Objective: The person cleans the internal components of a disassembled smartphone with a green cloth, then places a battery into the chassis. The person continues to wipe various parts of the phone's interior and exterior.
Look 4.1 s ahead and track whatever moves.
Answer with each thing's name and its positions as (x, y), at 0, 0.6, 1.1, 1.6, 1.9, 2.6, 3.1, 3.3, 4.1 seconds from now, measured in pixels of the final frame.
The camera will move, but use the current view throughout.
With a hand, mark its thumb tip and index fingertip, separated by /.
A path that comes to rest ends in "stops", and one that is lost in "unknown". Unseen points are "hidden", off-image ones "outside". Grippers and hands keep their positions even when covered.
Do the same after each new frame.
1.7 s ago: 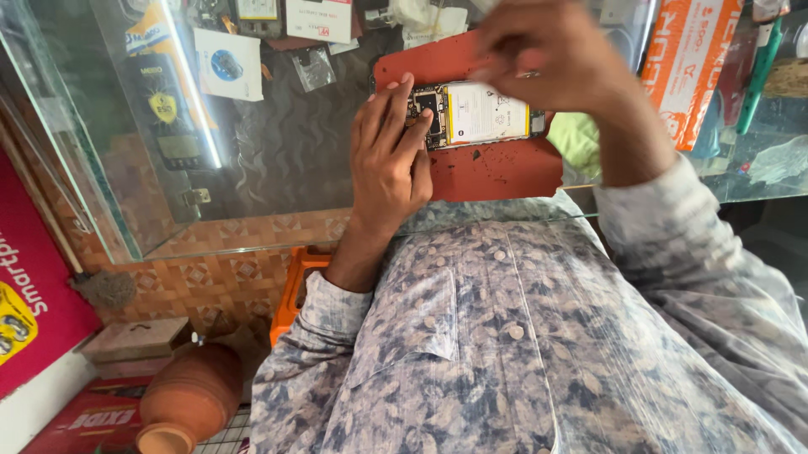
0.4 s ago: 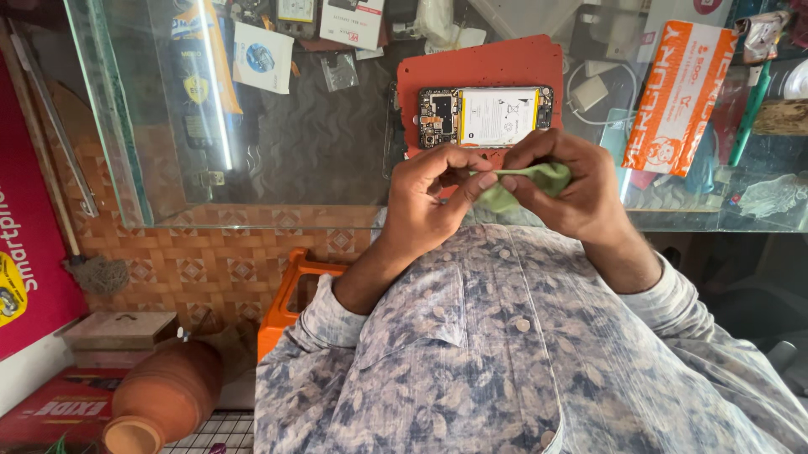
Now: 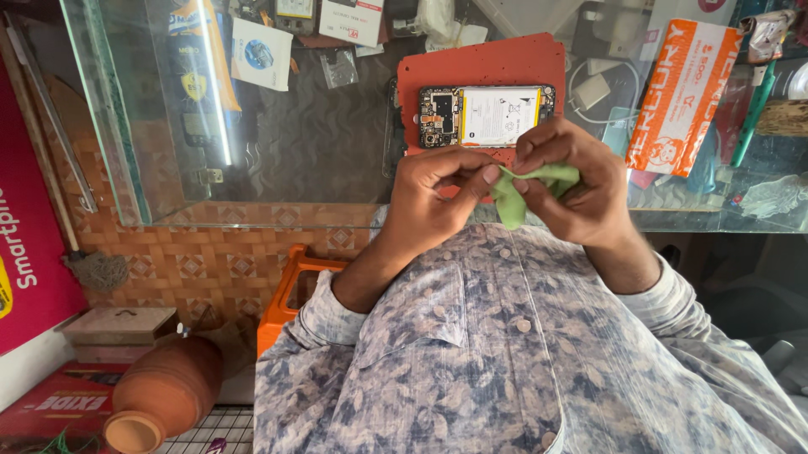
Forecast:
green cloth: (528, 189) (534, 166) (528, 196) (536, 175) (539, 180) (518, 192) (513, 170) (501, 182) (472, 158)
left hand: (494, 174)/(498, 169) (488, 166)/(487, 157) (484, 170)/(493, 160) (490, 169)/(489, 160) (494, 183)/(494, 180) (489, 166)/(498, 165) (483, 163)/(491, 153) (473, 175)/(479, 176) (434, 162)/(433, 156)
right hand: (519, 181)/(522, 174) (510, 186)/(513, 160) (513, 203)/(508, 178) (507, 167)/(517, 156) (520, 183)/(517, 158) (517, 186)/(514, 160) (499, 174)/(505, 141) (498, 185)/(497, 166) (462, 160)/(460, 141)

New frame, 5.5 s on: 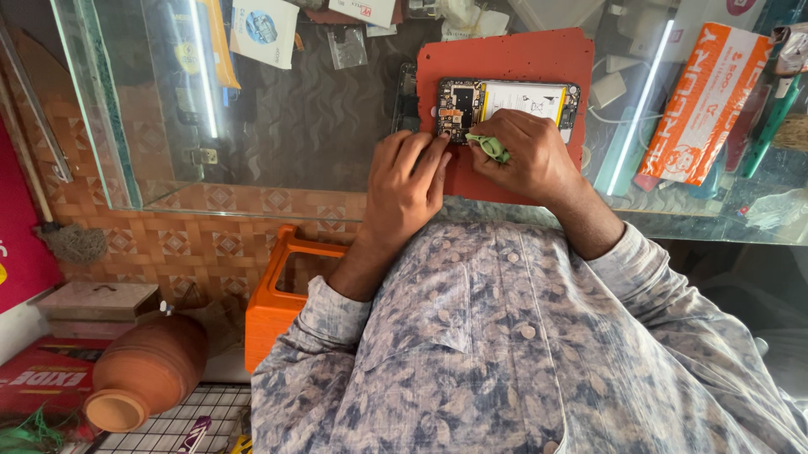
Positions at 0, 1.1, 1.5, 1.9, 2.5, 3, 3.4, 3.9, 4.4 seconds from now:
green cloth: (490, 148) (484, 148) (466, 148) (465, 146) (464, 145) (463, 146) (464, 146) (687, 104) (672, 81)
left hand: (445, 156)/(443, 135) (435, 152)/(436, 134) (434, 160)/(440, 135) (438, 161)/(439, 136) (439, 161)/(440, 136) (440, 163)/(440, 137) (441, 165)/(443, 140) (409, 194)/(415, 183) (372, 220)/(372, 226)
right hand: (473, 146)/(479, 131) (469, 146)/(476, 131) (454, 151)/(461, 134) (452, 151)/(459, 133) (450, 148)/(462, 134) (448, 147)/(461, 134) (450, 148)/(464, 133) (670, 98)/(683, 91) (675, 92)/(717, 70)

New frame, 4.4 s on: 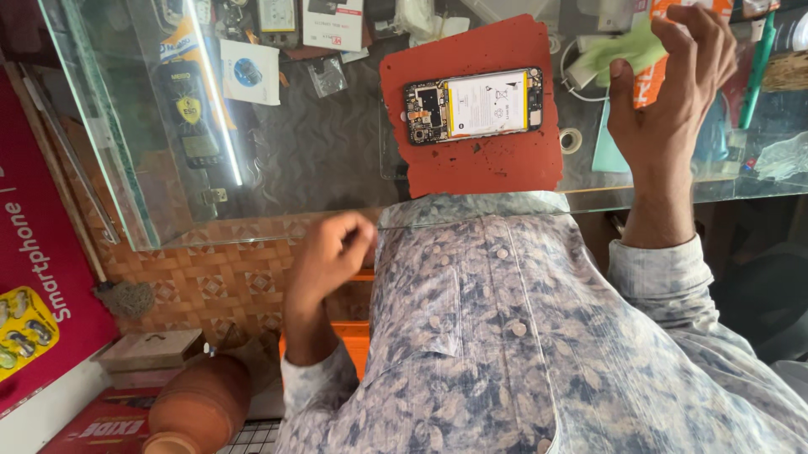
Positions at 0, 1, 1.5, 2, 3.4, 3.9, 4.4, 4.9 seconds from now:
green cloth: (624, 52) (606, 63) stops
phone mid-frame with camera lenses: hidden (390, 113) (383, 122) (383, 122) (342, 230) (308, 296) (321, 167) (346, 103)
black phone back cover: hidden (389, 130) (378, 141) (377, 140) (330, 251) (287, 326) (285, 214) (310, 142)
left hand: (367, 231)/(369, 237) (412, 151)/(369, 127) (409, 160)/(356, 134) (409, 162)/(357, 141) (375, 259)/(321, 243) (356, 320)/(290, 305) (362, 211)/(288, 184) (376, 151)/(303, 119)
right hand: (629, 61)/(663, 32) (594, 99)/(611, 70) (594, 98)/(611, 72) (595, 98)/(611, 72) (585, 96)/(599, 68) (578, 92)/(592, 62) (583, 110)/(589, 86) (569, 124)/(577, 92)

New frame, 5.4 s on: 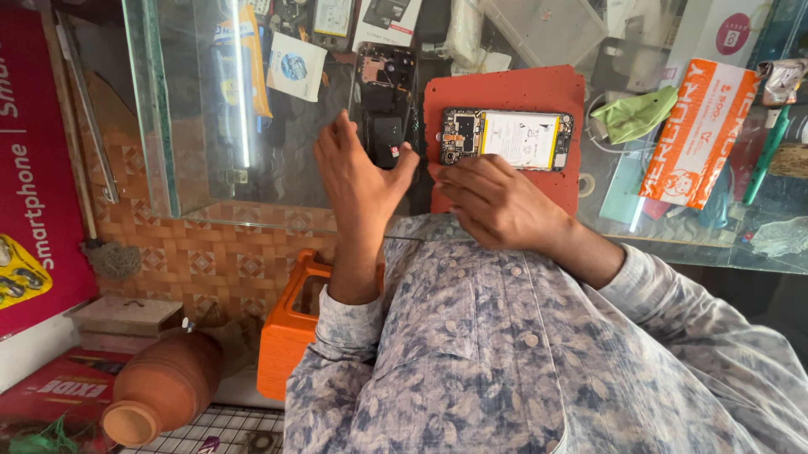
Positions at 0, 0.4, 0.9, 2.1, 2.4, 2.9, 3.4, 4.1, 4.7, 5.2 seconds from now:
phone mid-frame with camera lenses: (381, 101) (382, 100) (309, 98) (308, 103) (308, 103) (308, 103) (308, 103) (308, 103) (308, 103) (294, 86)
left hand: (402, 146)/(345, 112) (396, 147)/(343, 106) (343, 137)/(269, 105) (408, 154)/(411, 137) (405, 158)/(413, 147) (400, 158)/(408, 142) (390, 153)/(406, 137) (375, 164)/(384, 151) (369, 146)/(342, 131) (328, 129)/(258, 96)
right hand: (458, 210)/(442, 183) (442, 212)/(419, 181) (466, 199)/(448, 172) (540, 150)/(544, 128) (500, 176)/(511, 118) (496, 179)/(498, 117) (492, 179)/(499, 113) (492, 182)/(497, 113) (493, 182)/(498, 113) (490, 183)/(504, 113)

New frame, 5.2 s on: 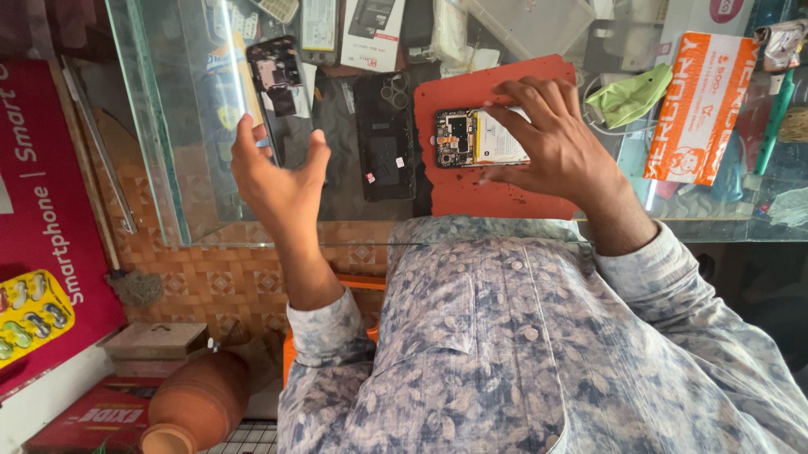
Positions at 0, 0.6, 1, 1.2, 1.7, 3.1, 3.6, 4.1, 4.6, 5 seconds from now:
green cloth: (629, 96) (629, 96) (629, 96) (629, 96) (629, 96) (528, 175) (532, 184) (537, 196) (530, 194) (544, 179)
phone mid-frame with camera lenses: (283, 101) (472, 160) (505, 136) (503, 139) (509, 165) (513, 193) stops
left hand: (322, 138)/(252, 113) (446, 219)/(448, 118) (422, 154)/(426, 107) (429, 152)/(430, 115) (423, 166)/(440, 133) (486, 162)/(482, 169) (516, 182)/(511, 144) (517, 184)/(520, 174) (501, 174)/(512, 175) (513, 177)/(513, 157)
right hand: (486, 176)/(491, 105) (529, 173)/(511, 163) (576, 148)/(563, 137) (574, 148)/(563, 138) (538, 208)/(543, 212) (546, 168)/(541, 156) (540, 182)/(542, 165) (534, 181)/(534, 165) (537, 189)/(526, 187) (530, 191)/(542, 147)

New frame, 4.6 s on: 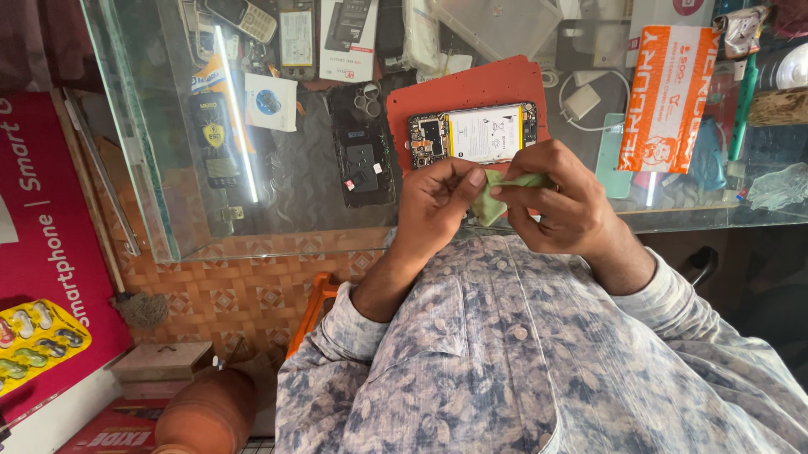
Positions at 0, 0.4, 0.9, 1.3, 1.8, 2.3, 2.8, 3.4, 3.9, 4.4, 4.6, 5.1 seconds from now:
green cloth: (505, 195) (518, 179) (524, 186) (515, 189) (531, 185) (534, 184) (521, 195) (507, 195) (506, 193) (540, 191) stops
phone mid-frame with camera lenses: (470, 219) (470, 219) (470, 219) (470, 219) (470, 219) (470, 219) (470, 219) (470, 219) (482, 185) (672, 128) (770, 111) (776, 104)
left hand: (479, 177)/(491, 177) (491, 180)/(489, 160) (494, 183)/(496, 172) (478, 176)/(489, 172) (493, 173)/(490, 169) (488, 179)/(496, 183) (474, 181)/(482, 177) (457, 187)/(455, 186) (444, 189)/(434, 188) (490, 169)/(499, 138) (501, 172)/(516, 140) (503, 174)/(519, 144)
right hand: (514, 190)/(501, 189) (509, 192)/(517, 149) (511, 180)/(516, 170) (498, 222)/(495, 184) (510, 190)/(519, 179) (514, 187)/(511, 165) (495, 193)/(495, 179) (486, 198)/(488, 183) (486, 195)/(489, 181) (516, 178)/(530, 167) (525, 170)/(540, 159) (520, 168)/(536, 160)

